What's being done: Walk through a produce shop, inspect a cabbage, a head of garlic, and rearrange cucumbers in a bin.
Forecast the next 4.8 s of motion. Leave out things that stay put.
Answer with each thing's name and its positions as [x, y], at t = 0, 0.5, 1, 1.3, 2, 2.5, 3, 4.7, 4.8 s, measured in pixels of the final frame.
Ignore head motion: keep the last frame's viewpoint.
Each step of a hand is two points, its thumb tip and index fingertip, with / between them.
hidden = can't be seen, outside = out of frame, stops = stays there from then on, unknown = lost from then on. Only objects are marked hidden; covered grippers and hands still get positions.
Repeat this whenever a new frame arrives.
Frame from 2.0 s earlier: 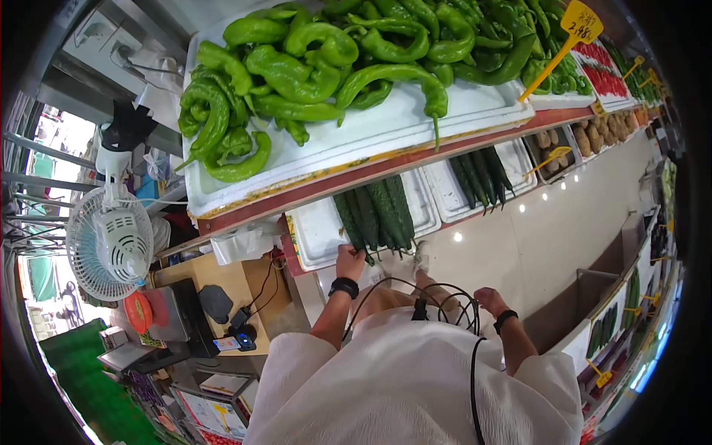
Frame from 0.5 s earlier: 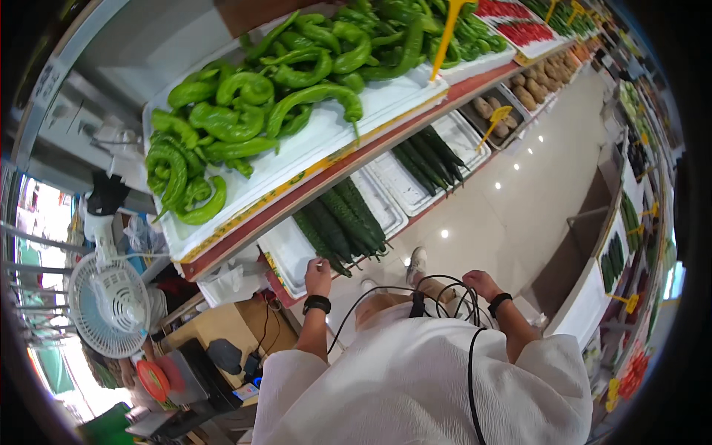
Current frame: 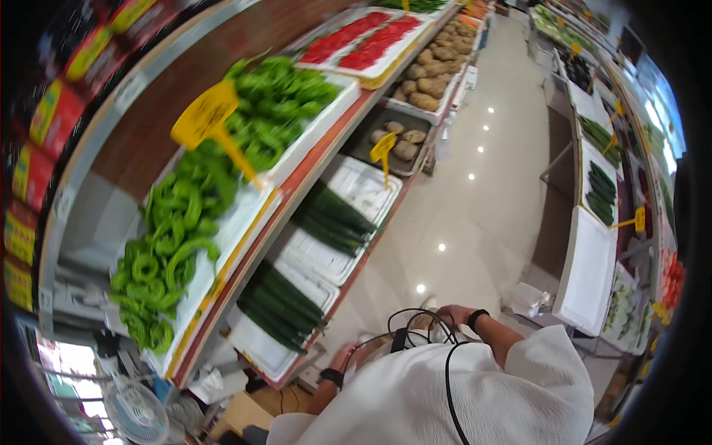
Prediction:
left hand: [356, 347]/[360, 342] [405, 295]/[398, 292] [442, 244]/[433, 247] [454, 218]/[446, 214] [471, 171]/[464, 171] [536, 122]/[532, 124] [583, 145]/[583, 148] [599, 153]/[597, 156] [600, 152]/[598, 155]
right hand: [438, 320]/[436, 317] [467, 313]/[462, 317] [477, 303]/[470, 312] [493, 277]/[490, 283] [547, 195]/[542, 195] [574, 182]/[573, 180] [583, 174]/[580, 176] [586, 164]/[583, 171] [585, 163]/[583, 172]

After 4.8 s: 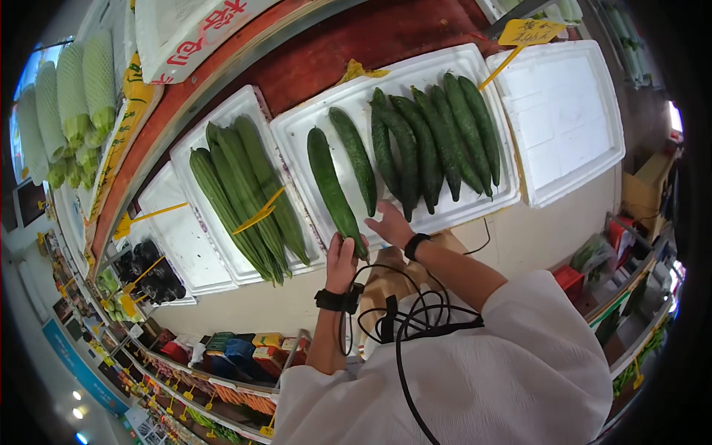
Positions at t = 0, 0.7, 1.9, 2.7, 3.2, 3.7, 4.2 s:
dark green cucumber: [332, 189] [333, 193] [371, 153] stops
curved dark green cucumber: [406, 150] [406, 150] [406, 150] [400, 150] stops
dark green cucumber: [442, 141] [442, 141] [442, 141] [442, 141] [442, 141] [441, 142] [424, 149]
left hand: [349, 237]/[355, 230] [351, 238]/[352, 231] [385, 214]/[370, 205] [402, 203]/[404, 202] [413, 201]/[394, 196] [420, 200]/[413, 200] [428, 185]/[421, 179]
right hand: [368, 220]/[379, 205] [375, 208]/[380, 206] [394, 232]/[393, 235] [404, 219]/[401, 224] [445, 203]/[452, 200] [438, 191]/[448, 181] [433, 211]/[431, 199]

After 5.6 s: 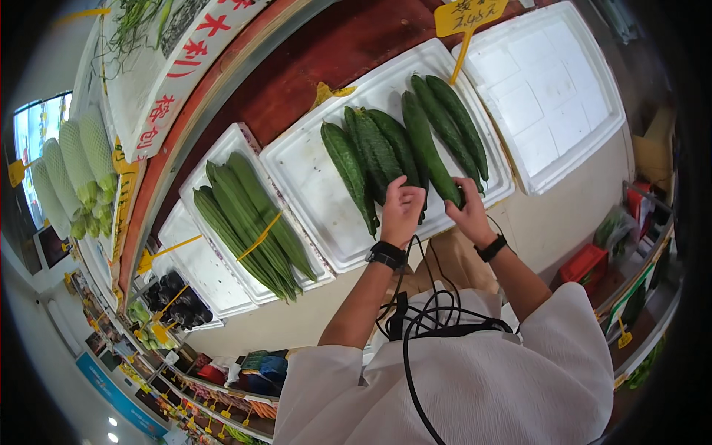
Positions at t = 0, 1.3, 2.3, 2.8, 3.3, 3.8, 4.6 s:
dark green cucumber: [347, 170] [347, 170] [347, 170] [337, 164] [316, 178] [310, 183] [325, 173]
dark green cucumber: [425, 148] [350, 172] [350, 172] [350, 172] [350, 172] [350, 172] hidden
dark green cucumber: [447, 130] [447, 130] [447, 130] [447, 130] [439, 123] [423, 138] [367, 160]
dark green cucumber: [464, 123] [458, 114] [399, 159] [360, 171] stops
left hand: [419, 192]/[407, 180] [378, 197]/[362, 196] [366, 202]/[362, 198] [371, 202]/[367, 197] [351, 206]/[337, 199] [337, 208]/[315, 208] [348, 203]/[332, 202]
right hand: [447, 203]/[450, 182] [470, 145]/[480, 130] [416, 196]/[422, 178] [410, 191]/[419, 173] [450, 155]/[459, 136] [433, 183]/[444, 165] [384, 205]/[396, 183]

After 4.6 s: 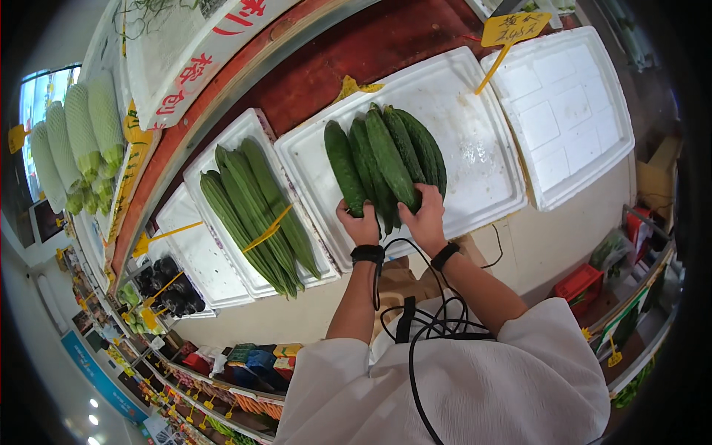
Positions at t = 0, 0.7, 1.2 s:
dark green cucumber: [345, 169] [358, 174] [358, 174]
left hand: [363, 202]/[346, 200] [359, 209]/[350, 205] [348, 285]/[349, 290]
right hand: [402, 208]/[415, 187] [418, 211]/[421, 197] [414, 231]/[421, 232]

